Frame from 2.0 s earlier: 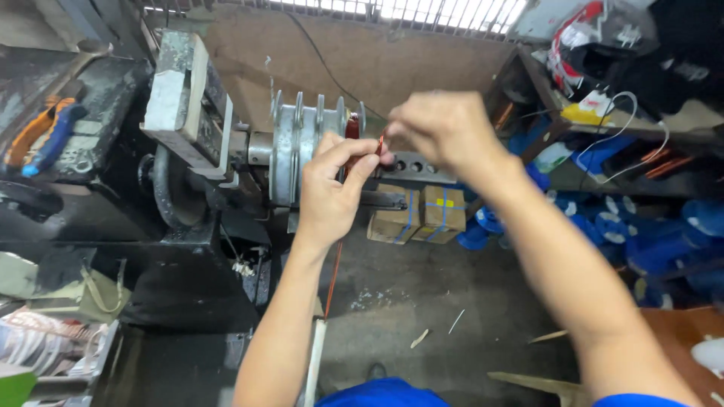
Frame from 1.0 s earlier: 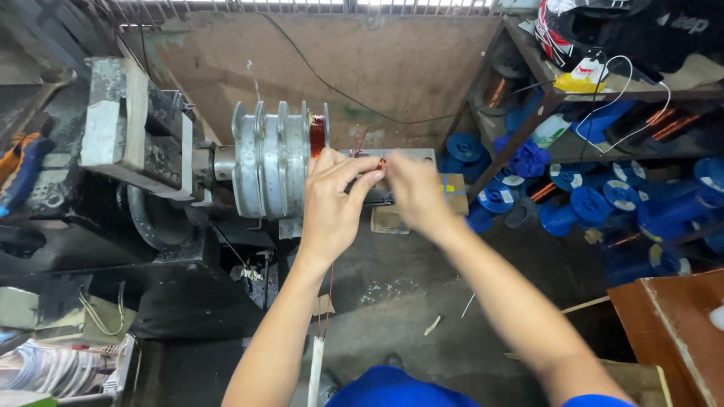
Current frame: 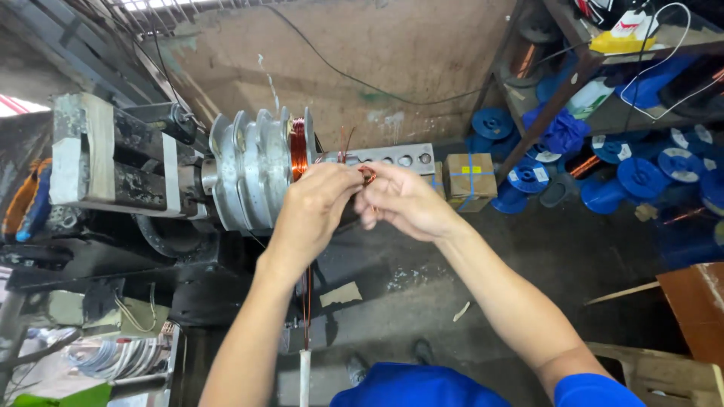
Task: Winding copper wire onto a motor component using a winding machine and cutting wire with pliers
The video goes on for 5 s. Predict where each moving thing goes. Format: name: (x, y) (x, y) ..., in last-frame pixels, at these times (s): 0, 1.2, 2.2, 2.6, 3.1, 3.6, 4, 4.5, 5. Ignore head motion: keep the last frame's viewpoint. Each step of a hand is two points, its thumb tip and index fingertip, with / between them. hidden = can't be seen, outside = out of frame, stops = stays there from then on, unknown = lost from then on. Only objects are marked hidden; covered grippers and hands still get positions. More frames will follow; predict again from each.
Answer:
looped copper wire end: (368, 176) (358, 145) (349, 140) (346, 141) (348, 144) (348, 143) (350, 144) (361, 156) (359, 161)
left hand: (356, 182)/(366, 180) (345, 158)/(339, 161) (343, 144)/(338, 136) (336, 146)/(334, 133) (338, 146)/(341, 135) (334, 146)/(338, 140) (337, 148)/(341, 147) (359, 169)/(352, 163) (364, 176)/(350, 151)
right hand: (368, 197)/(351, 167) (357, 146)/(355, 131) (349, 139)/(343, 120) (348, 144)/(345, 120) (351, 160)/(352, 149) (349, 154)/(344, 145) (346, 159)/(340, 156) (364, 143)/(359, 138) (365, 132)/(363, 114)

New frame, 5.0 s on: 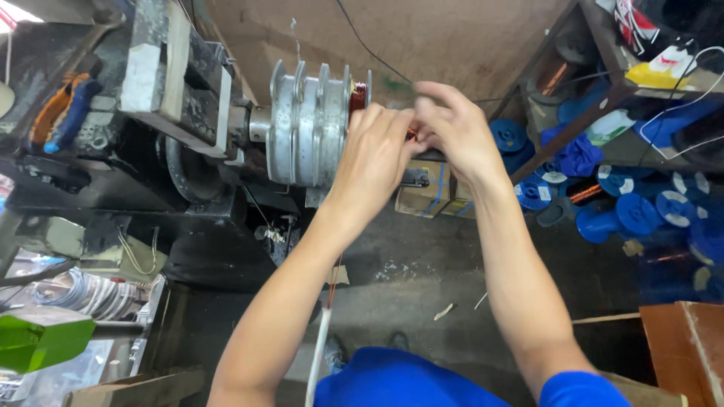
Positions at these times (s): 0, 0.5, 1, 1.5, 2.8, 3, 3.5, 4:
white wire guide sleeve: (318, 357) (322, 359) (344, 370) (358, 318) (347, 311) (351, 309) (351, 311) (350, 296)
left hand: (419, 147)/(411, 119) (342, 351)/(348, 330) (356, 330)/(371, 337) outside/(355, 406) outside/(338, 400) outside outside outside
right hand: (425, 105)/(422, 88) (346, 391)/(346, 392) (334, 380)/(332, 391) (377, 328)/(371, 327) (380, 153)/(379, 146) (380, 255)/(382, 252) (347, 339)/(339, 320) (350, 299)/(335, 283)

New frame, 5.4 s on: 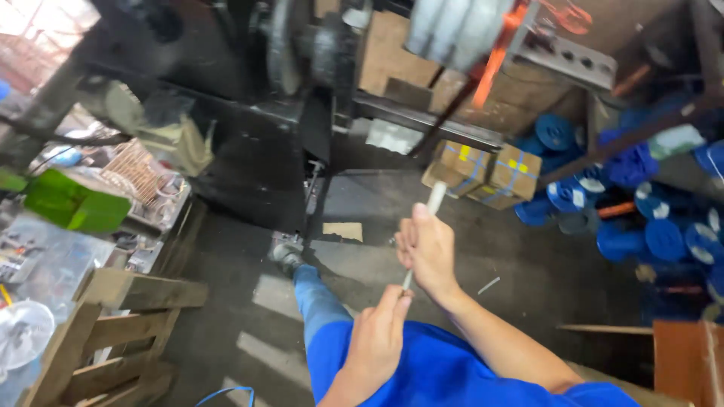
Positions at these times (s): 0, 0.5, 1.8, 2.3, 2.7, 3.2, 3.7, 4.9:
white wire guide sleeve: (422, 232) (423, 227) (412, 256) (427, 248) (427, 249) (426, 251) (431, 252) (430, 226)
left hand: (406, 300)/(407, 300) (410, 286)/(406, 305) (402, 311)/(412, 327) (412, 307)/(420, 331) (413, 313)/(421, 336) (412, 313)/(418, 340) (417, 315)/(423, 343) (417, 291)/(419, 320)
right hand: (421, 203)/(420, 243) (423, 209)/(420, 248) (412, 229)/(407, 261) (427, 214)/(421, 256) (428, 219)/(423, 259) (427, 223)/(421, 262) (431, 222)/(426, 264) (431, 197)/(428, 241)

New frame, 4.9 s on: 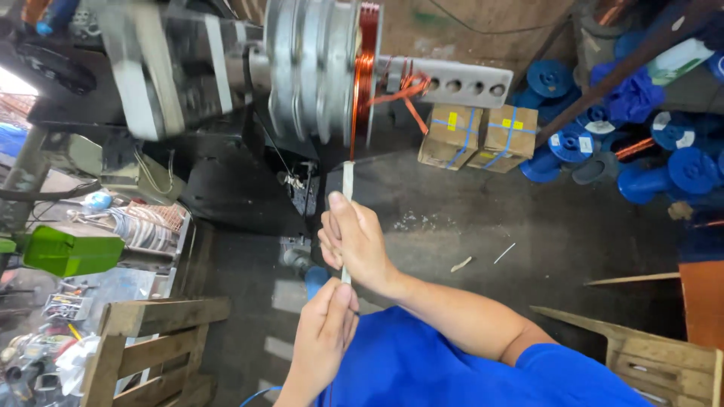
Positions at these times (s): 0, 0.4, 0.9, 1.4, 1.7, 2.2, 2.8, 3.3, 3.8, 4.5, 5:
white wire guide sleeve: (346, 222) (347, 212) (347, 208) (346, 225) (350, 210) (359, 242) (358, 229) (354, 215) (353, 227) (355, 241) (355, 236)
left hand: (347, 286)/(354, 314) (344, 278)/(352, 306) (346, 278)/(355, 305) (345, 281)/(352, 308) (351, 279)/(356, 311) (361, 291)/(364, 316) (359, 279)/(362, 307) (352, 275)/(355, 309) (354, 278)/(354, 306) stops
right hand: (334, 194)/(342, 238) (333, 181)/(344, 228) (333, 175)/(342, 220) (335, 196)/(342, 237) (337, 192)/(345, 234) (349, 222)/(355, 258) (347, 204)/(354, 243) (343, 195)/(348, 237) (346, 212)/(350, 251) (349, 226)/(353, 256) (347, 221)/(349, 255)

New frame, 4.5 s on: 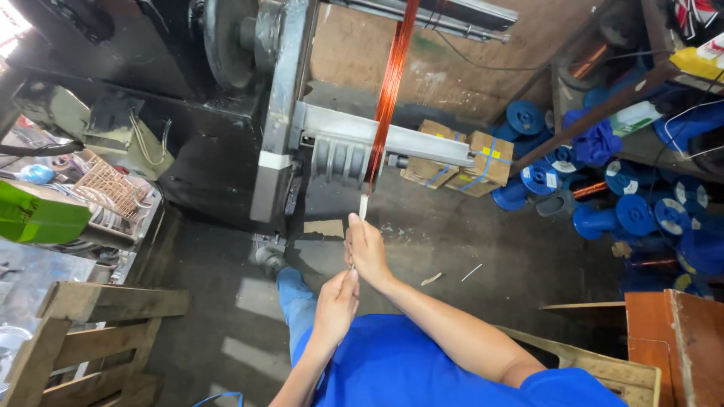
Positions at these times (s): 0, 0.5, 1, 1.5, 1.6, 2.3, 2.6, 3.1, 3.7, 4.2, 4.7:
white wire guide sleeve: (358, 232) (364, 225) (363, 229) (366, 232) (368, 234) (368, 222) (363, 219) (371, 203) (368, 223) (363, 227) (369, 232)
left hand: (355, 271)/(352, 297) (356, 272)/(355, 299) (357, 282)/(352, 306) (355, 289)/(354, 321) (356, 290)/(355, 323) (358, 279)/(357, 314) (356, 272)/(354, 304) (363, 262)/(360, 293) (360, 280)/(355, 313) (357, 276)/(352, 305) (360, 286)/(356, 318)
right hand: (354, 217)/(354, 246) (360, 208)/(357, 242) (360, 214)/(360, 246) (358, 213)/(359, 253) (360, 212)/(361, 252) (361, 202)/(361, 241) (357, 202)/(356, 238) (364, 187)/(364, 228) (361, 208)/(362, 247) (358, 212)/(358, 246) (362, 213)/(362, 251)

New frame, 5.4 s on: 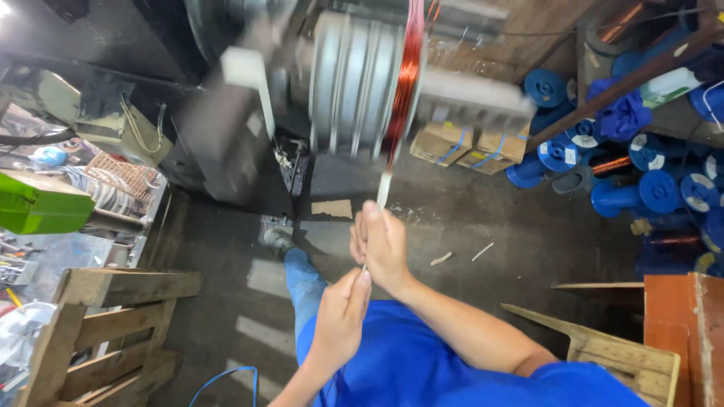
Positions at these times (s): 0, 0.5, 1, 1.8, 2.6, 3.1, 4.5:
right hand: (371, 198)/(369, 237) (365, 205)/(364, 240) (370, 196)/(370, 235) (372, 189)/(370, 230) (374, 187)/(374, 229) (360, 208)/(361, 240) (368, 203)/(368, 239)

